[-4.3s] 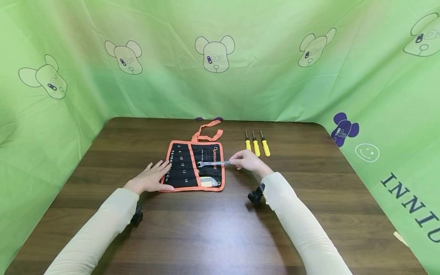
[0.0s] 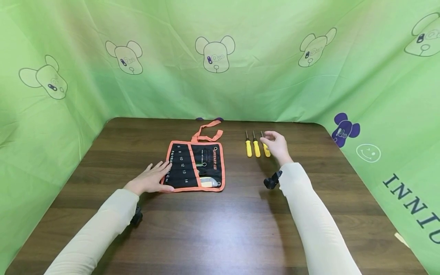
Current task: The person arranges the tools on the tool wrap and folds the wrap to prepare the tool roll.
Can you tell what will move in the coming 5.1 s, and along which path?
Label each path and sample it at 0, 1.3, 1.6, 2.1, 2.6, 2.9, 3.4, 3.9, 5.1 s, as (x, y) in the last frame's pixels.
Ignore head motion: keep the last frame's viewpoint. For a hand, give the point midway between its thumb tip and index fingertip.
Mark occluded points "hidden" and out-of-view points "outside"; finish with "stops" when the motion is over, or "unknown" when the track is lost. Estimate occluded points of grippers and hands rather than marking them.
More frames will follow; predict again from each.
yellow-handled screwdriver: (265, 145) (265, 144) (265, 144) (262, 138) (248, 130) (235, 131) (218, 143) (214, 154) (206, 158)
right hand: (274, 135) (278, 151) (279, 151) (278, 145) (266, 137) (256, 137) (242, 145) (237, 153) (228, 156)

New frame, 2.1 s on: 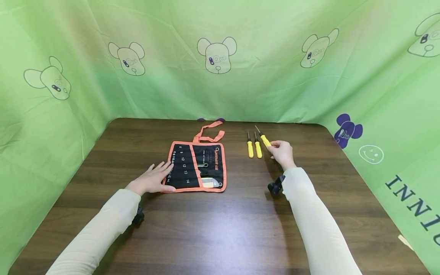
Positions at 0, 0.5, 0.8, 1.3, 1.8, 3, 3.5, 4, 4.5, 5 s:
yellow-handled screwdriver: (264, 138) (249, 131) (237, 131) (220, 143) (215, 154) (207, 158) stops
right hand: (280, 145) (267, 137) (258, 138) (243, 146) (239, 154) (230, 156) (226, 158) (226, 158) (222, 157) (223, 155)

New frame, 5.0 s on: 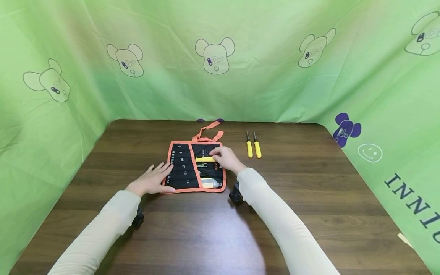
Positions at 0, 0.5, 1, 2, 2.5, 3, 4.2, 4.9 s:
yellow-handled screwdriver: (257, 145) (257, 145) (257, 145) (257, 145) (257, 144) (259, 144) (228, 137) (213, 149)
right hand: (223, 155) (234, 144) (256, 139) (270, 148) (271, 152) (276, 152) (250, 143) (235, 152)

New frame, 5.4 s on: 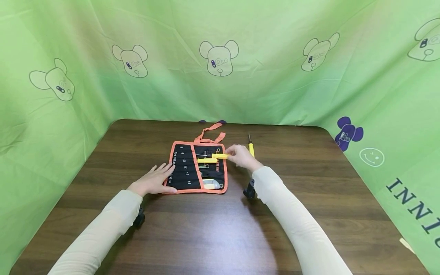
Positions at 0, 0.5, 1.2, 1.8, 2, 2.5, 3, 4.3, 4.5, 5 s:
yellow-handled screwdriver: (214, 156) (210, 153) (205, 154) stops
right hand: (237, 156) (233, 152) (226, 152) (226, 154) (226, 154) (221, 153) (222, 149) (258, 144) (261, 146) (262, 152)

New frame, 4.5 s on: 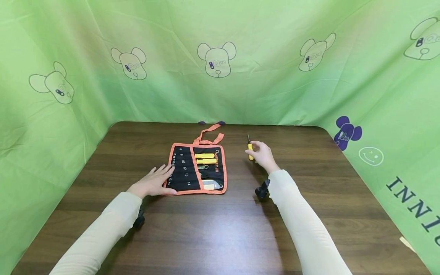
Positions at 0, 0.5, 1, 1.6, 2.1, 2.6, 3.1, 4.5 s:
yellow-handled screwdriver: (250, 147) (250, 147) (248, 147) (242, 143) (228, 142) (215, 147) (211, 150) (203, 151)
right hand: (260, 147) (261, 152) (263, 154) (261, 151) (250, 147) (238, 148) (234, 150) (222, 148)

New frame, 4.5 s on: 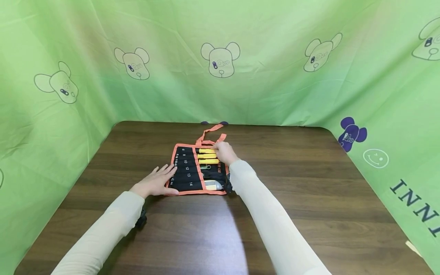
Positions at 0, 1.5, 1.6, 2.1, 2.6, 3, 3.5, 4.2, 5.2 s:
left hand: (190, 180) (188, 186) (189, 185) (185, 184) (187, 168) (189, 161) (189, 162) (191, 171) (187, 157)
right hand: (224, 149) (232, 187) (232, 187) (235, 182) (238, 169) (234, 162) (233, 166) (231, 174) (240, 156)

